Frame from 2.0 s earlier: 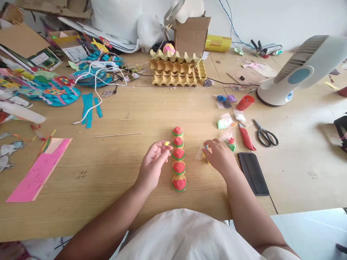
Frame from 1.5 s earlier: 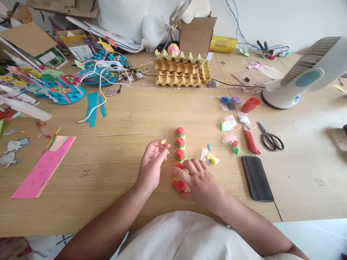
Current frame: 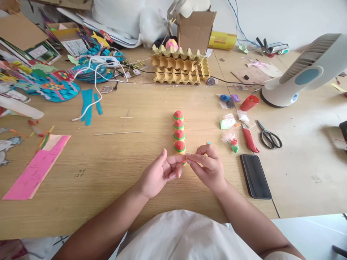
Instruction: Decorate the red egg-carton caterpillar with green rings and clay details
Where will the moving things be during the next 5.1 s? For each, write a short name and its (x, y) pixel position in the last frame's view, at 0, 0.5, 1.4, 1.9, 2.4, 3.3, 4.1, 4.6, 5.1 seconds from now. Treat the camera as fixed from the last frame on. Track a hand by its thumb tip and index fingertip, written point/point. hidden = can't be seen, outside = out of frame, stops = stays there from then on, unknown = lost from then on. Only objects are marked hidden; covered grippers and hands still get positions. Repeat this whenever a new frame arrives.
small piece of yellow clay: (187, 157) (186, 160) (184, 164) (186, 170) (194, 188) (199, 153) (205, 156) (186, 165) (184, 163)
left hand: (165, 147)/(190, 159) (160, 147)/(176, 147) (180, 163)/(186, 162) (179, 167)/(185, 161) (185, 177)/(188, 173) (173, 157)/(175, 150) (198, 186)/(192, 155) (186, 169)/(187, 160) (182, 162)/(184, 164)
right hand: (189, 157)/(185, 157) (193, 152)/(192, 154) (184, 164)/(183, 164) (187, 171)/(186, 172) (196, 187)/(193, 188) (199, 150)/(197, 160) (205, 152)/(204, 168) (188, 158)/(188, 168) (185, 162)/(181, 167)

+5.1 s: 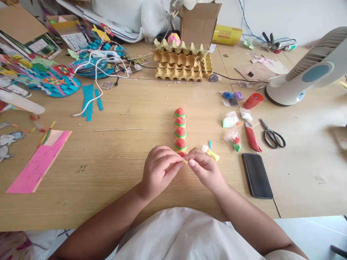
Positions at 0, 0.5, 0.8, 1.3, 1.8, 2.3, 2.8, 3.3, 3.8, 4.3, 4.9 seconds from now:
right hand: (186, 160)/(182, 165) (185, 162)/(185, 164) (185, 162)/(185, 163) (184, 160)/(186, 169) (184, 160)/(187, 169) (184, 161)/(186, 167) (184, 162)/(184, 167) (195, 150)/(195, 153) (190, 155)/(186, 163) (189, 155)/(184, 164) (186, 162)/(182, 164)

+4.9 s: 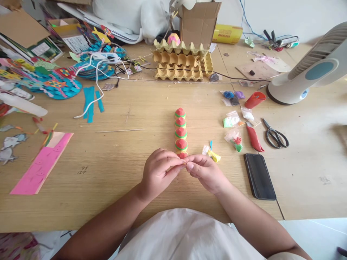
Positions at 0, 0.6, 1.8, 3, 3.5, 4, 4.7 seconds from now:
right hand: (186, 163)/(182, 165) (187, 160)/(187, 166) (194, 151)/(186, 165) (186, 163)/(185, 165) stops

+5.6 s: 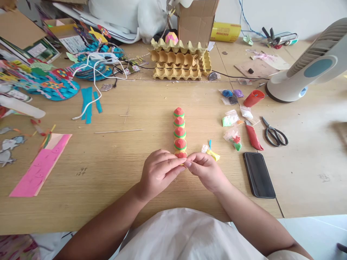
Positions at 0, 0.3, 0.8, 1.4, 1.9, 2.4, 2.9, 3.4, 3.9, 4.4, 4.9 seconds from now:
right hand: (185, 161)/(185, 165) (187, 160)/(186, 165) (185, 162)/(187, 165) (186, 162)/(186, 165) (191, 153)/(184, 163) (189, 154)/(183, 163) (184, 162)/(185, 164) stops

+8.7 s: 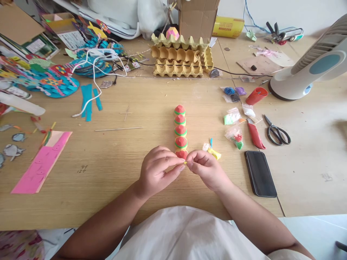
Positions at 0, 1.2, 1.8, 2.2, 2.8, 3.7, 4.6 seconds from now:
left hand: (182, 162)/(186, 163) (184, 163)/(187, 162) (182, 160)/(184, 162) (179, 156)/(180, 159) (179, 158)/(179, 162) (179, 155)/(178, 157) (178, 158)/(178, 161)
right hand: (185, 161)/(188, 164) (184, 162)/(189, 163) (183, 162)/(186, 163) (187, 157)/(189, 159) (190, 152)/(192, 154) stops

